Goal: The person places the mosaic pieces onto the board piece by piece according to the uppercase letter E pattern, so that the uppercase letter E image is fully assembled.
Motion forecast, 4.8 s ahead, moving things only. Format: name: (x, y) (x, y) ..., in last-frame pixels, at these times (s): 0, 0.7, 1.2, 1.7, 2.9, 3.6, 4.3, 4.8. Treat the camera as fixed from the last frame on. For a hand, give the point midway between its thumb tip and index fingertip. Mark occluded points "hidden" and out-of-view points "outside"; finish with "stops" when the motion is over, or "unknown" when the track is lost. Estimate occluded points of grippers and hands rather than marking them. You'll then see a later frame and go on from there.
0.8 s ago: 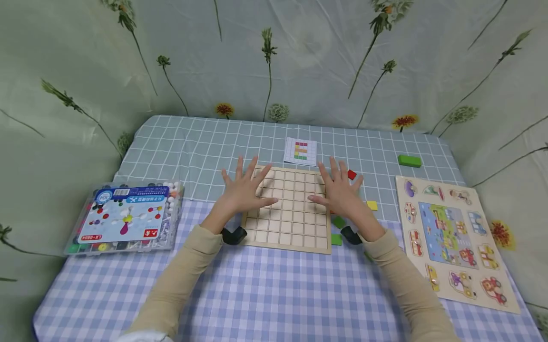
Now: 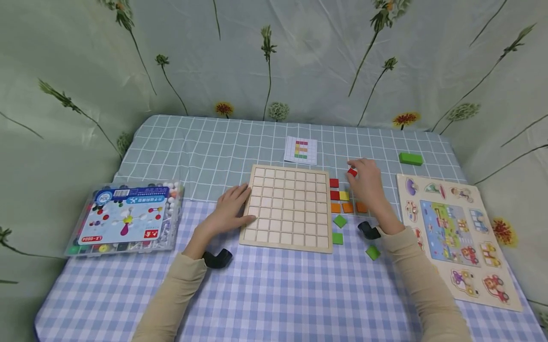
red square tile: (352, 172) (351, 173) (351, 173) (340, 172) (297, 179) (286, 183) stops
right hand: (346, 169) (353, 173) (353, 174) (341, 174) (296, 181) (283, 184) (299, 181) (329, 180)

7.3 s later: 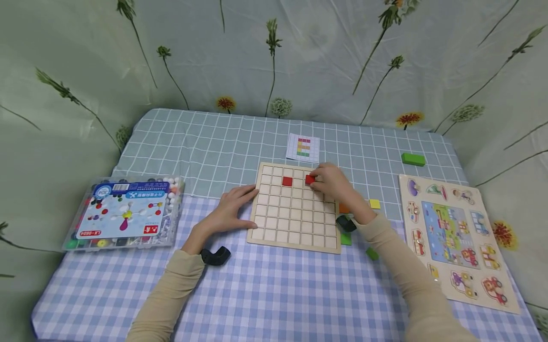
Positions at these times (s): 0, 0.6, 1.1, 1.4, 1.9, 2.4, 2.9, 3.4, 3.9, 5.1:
red square tile: (310, 180) (301, 181) stops
red square tile: (343, 195) (343, 195) (343, 195) (343, 195) (343, 195) (343, 195) (342, 195) (343, 195) (334, 189) (307, 183)
right hand: (308, 181) (300, 182) (295, 183) (295, 183) (315, 183) (337, 186) (341, 192) (342, 195) (332, 190) (304, 185)

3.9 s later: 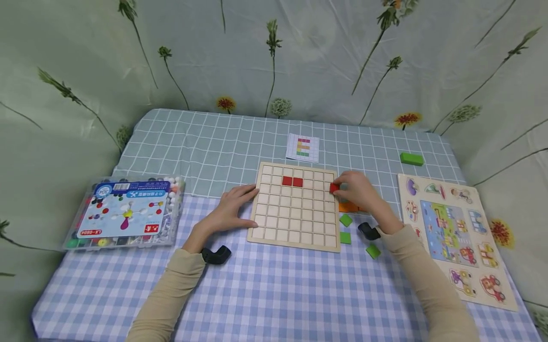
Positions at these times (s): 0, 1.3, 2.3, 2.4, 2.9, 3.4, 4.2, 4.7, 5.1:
red square tile: (334, 188) (307, 182) stops
yellow square tile: hidden hidden hidden hidden hidden (352, 195) (348, 192) (330, 189) (313, 188)
right hand: (332, 189) (304, 184) (327, 183) (331, 184) (347, 190) (352, 195) (347, 193) (329, 191) (310, 190)

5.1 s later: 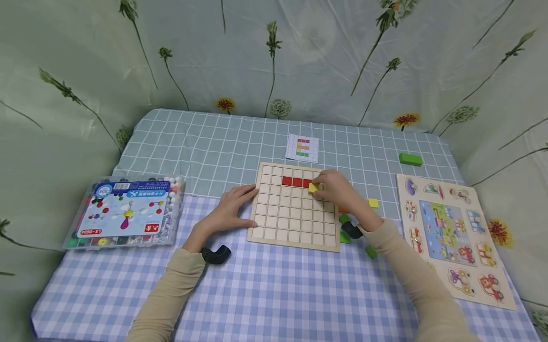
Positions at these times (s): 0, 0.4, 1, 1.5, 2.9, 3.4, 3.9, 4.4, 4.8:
yellow square tile: (313, 188) (298, 190) (291, 189) (286, 190) stops
orange square tile: (343, 207) (343, 207) (343, 207) (343, 207) hidden (341, 206) (343, 207) (343, 202) (331, 198)
right hand: (310, 190) (295, 192) (288, 191) (283, 192) (334, 199) (340, 203) (340, 207) (340, 202) (328, 199)

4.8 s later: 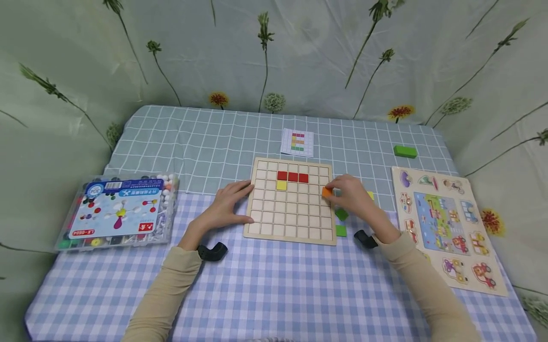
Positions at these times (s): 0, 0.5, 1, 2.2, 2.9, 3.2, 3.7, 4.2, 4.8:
orange square tile: (326, 193) (305, 193) (290, 195) (279, 196) stops
orange square tile: (349, 202) (349, 202) (349, 202) (349, 202) (348, 202) (348, 202) (348, 202) (349, 203) (332, 196)
right hand: (323, 193) (301, 194) (287, 195) (278, 197) (317, 195) (338, 195) (346, 200) (346, 203) (329, 197)

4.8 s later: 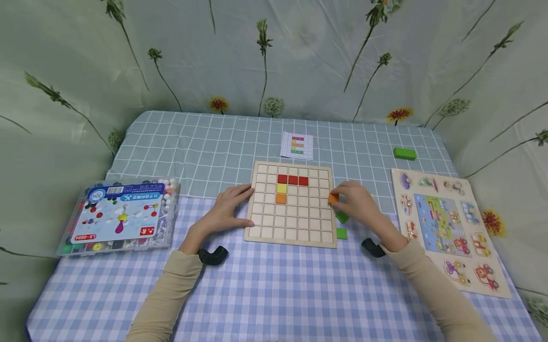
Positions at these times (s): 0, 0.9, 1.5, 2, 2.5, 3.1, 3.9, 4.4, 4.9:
orange square tile: (332, 199) (297, 198) (292, 199) stops
orange square tile: (359, 201) (359, 201) (359, 201) (359, 201) (359, 201) (359, 201) (360, 202) (344, 198) (321, 197)
right hand: (330, 200) (294, 200) (288, 202) (296, 198) (332, 193) (354, 197) (357, 202) (341, 198) (317, 198)

